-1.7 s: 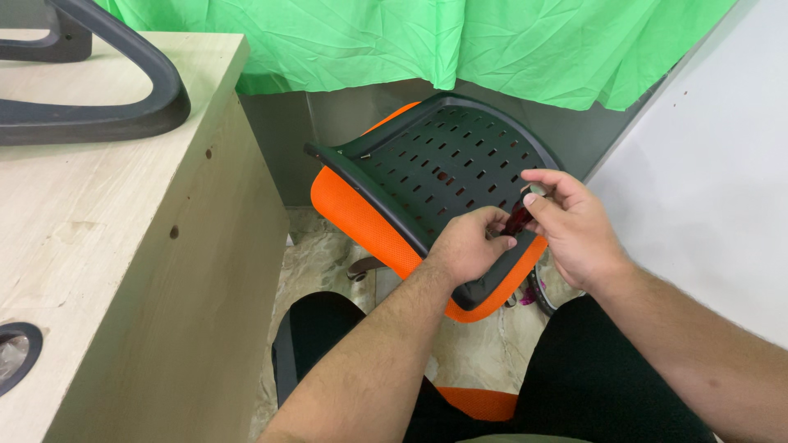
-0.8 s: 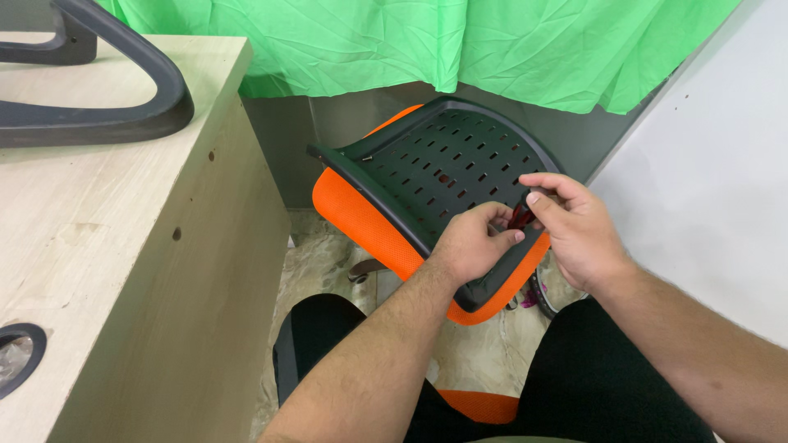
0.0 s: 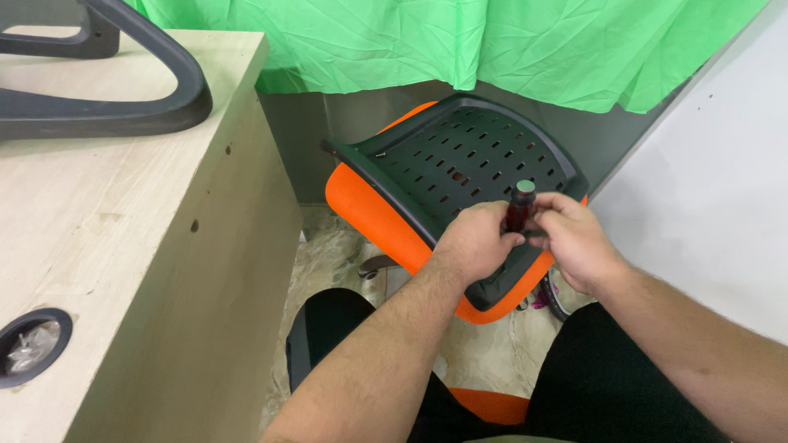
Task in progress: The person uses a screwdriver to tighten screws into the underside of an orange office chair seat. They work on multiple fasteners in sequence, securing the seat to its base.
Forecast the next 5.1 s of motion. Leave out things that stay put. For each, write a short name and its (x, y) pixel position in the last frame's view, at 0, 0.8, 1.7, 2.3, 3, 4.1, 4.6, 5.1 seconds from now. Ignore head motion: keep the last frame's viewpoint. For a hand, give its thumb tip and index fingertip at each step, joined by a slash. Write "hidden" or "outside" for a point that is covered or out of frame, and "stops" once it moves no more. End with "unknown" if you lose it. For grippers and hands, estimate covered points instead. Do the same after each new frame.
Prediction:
red-handled screwdriver: (517, 218) (493, 216) (487, 209) (462, 193) (478, 209) (434, 192) (419, 196) (484, 212)
small metal screw: hidden hidden hidden hidden (511, 244) hidden (457, 222) (519, 226)
left hand: (521, 240)/(510, 224) (500, 237)/(484, 227) (498, 229)/(488, 221) (480, 207)/(470, 201) (496, 228)/(479, 222) (453, 199)/(439, 193) (438, 207)/(423, 204) (498, 230)/(485, 220)
right hand: (537, 214)/(522, 204) (501, 275)/(510, 274) (508, 272)/(508, 270) (498, 249)/(497, 255) (512, 247)/(511, 245) (494, 229)/(474, 211) (465, 243)/(450, 214) (523, 235)/(514, 224)

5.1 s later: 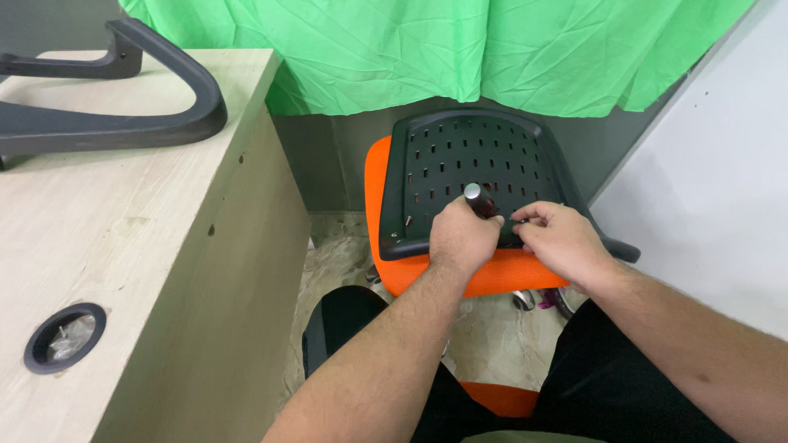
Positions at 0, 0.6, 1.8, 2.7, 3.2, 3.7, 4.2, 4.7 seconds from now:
red-handled screwdriver: (486, 208) (528, 218) (539, 227) (544, 239) (544, 239) (548, 236) (556, 230) (536, 231)
black perforated plastic chair shell: (477, 177) (491, 182) (492, 184) stops
orange swivel chair seat: (468, 212) (479, 214) (486, 214) (480, 216) stops
small metal screw: (521, 221) (585, 213) (513, 224) hidden hidden hidden (497, 277) (494, 277)
left hand: (500, 225)/(487, 216) (545, 229)/(532, 212) (514, 218)/(516, 192) (511, 281)/(501, 280) (508, 274)/(501, 274) (474, 271)/(472, 270) (488, 287)/(495, 281) (491, 285)/(496, 280)
right hand: (525, 230)/(516, 220) (574, 224)/(578, 208) (523, 235)/(520, 226) (530, 242)/(527, 226) (536, 246)/(526, 226) (542, 244)/(531, 224) (550, 237)/(540, 217) (526, 245)/(522, 238)

